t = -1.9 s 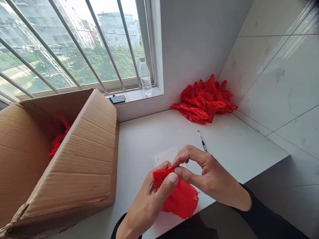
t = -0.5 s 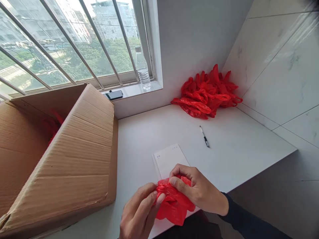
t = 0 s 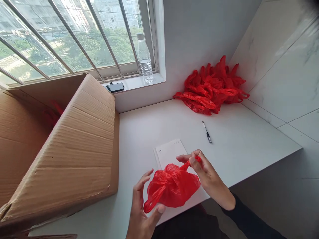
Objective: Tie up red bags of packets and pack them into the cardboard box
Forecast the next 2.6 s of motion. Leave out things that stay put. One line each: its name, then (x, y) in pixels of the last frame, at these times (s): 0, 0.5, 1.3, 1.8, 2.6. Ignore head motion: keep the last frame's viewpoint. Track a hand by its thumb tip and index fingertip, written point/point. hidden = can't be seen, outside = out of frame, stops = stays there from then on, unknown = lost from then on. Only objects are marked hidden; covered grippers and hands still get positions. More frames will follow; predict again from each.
red plastic bag of packets: (173, 186) (174, 187) (174, 175) stops
left hand: (157, 199)/(151, 182) (167, 190)/(169, 172) (144, 183)/(145, 195) (169, 175)/(167, 159) (167, 175)/(165, 160)
right hand: (190, 158)/(188, 165) (181, 183)/(170, 172) (199, 159)/(192, 163) (178, 173)/(169, 160) (179, 174)/(172, 160)

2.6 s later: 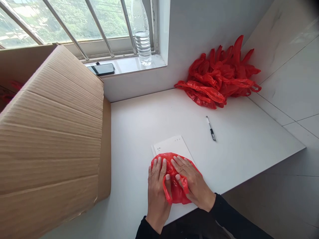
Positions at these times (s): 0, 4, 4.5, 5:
red plastic bag of packets: (203, 90) (203, 90) (197, 86) (176, 144)
right hand: (180, 176)/(173, 161) (197, 112)/(200, 105) (199, 73)/(202, 71) (188, 136)/(185, 135)

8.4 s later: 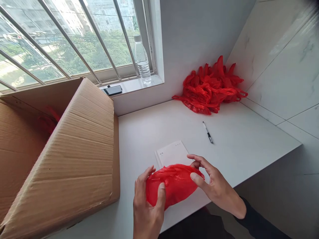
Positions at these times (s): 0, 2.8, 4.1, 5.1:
red plastic bag of packets: (173, 185) (180, 196) (174, 206) (173, 201)
right hand: (191, 171)/(188, 162) (198, 180)/(195, 188) (182, 193)/(176, 194) unknown

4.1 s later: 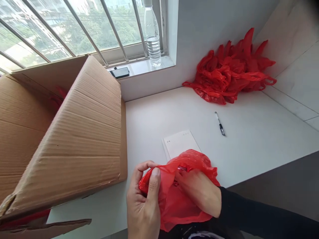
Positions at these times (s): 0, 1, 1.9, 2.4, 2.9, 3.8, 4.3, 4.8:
red plastic bag of packets: (179, 191) (181, 188) (187, 180) (188, 182) (189, 181) (191, 179) (183, 174) (193, 183)
left hand: (161, 167)/(156, 171) (163, 165)/(158, 167) (167, 161)/(163, 165) (168, 161)/(164, 163) (170, 162)/(165, 163) (172, 161)/(166, 162) unknown

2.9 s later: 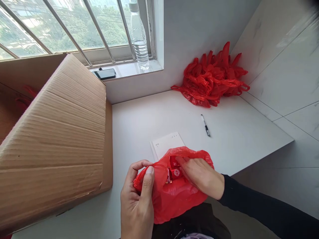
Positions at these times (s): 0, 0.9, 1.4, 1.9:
red plastic bag of packets: (175, 185) (177, 183) (171, 178) (177, 186)
right hand: (188, 168)/(183, 170) (188, 163)/(185, 166) (169, 179)/(174, 171) unknown

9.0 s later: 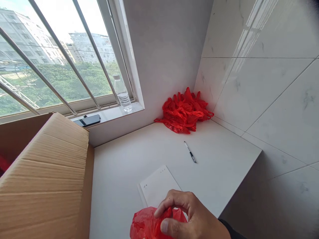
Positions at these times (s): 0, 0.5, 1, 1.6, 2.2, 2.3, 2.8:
red plastic bag of packets: (154, 224) (161, 235) (163, 232) (165, 235) (164, 230) (163, 229) (166, 224)
right hand: (163, 233)/(157, 218) (175, 208)/(176, 214) (183, 191)/(177, 192) (178, 189)/(172, 196) (174, 198)/(165, 205) (171, 206)/(161, 207) (165, 223)/(156, 203)

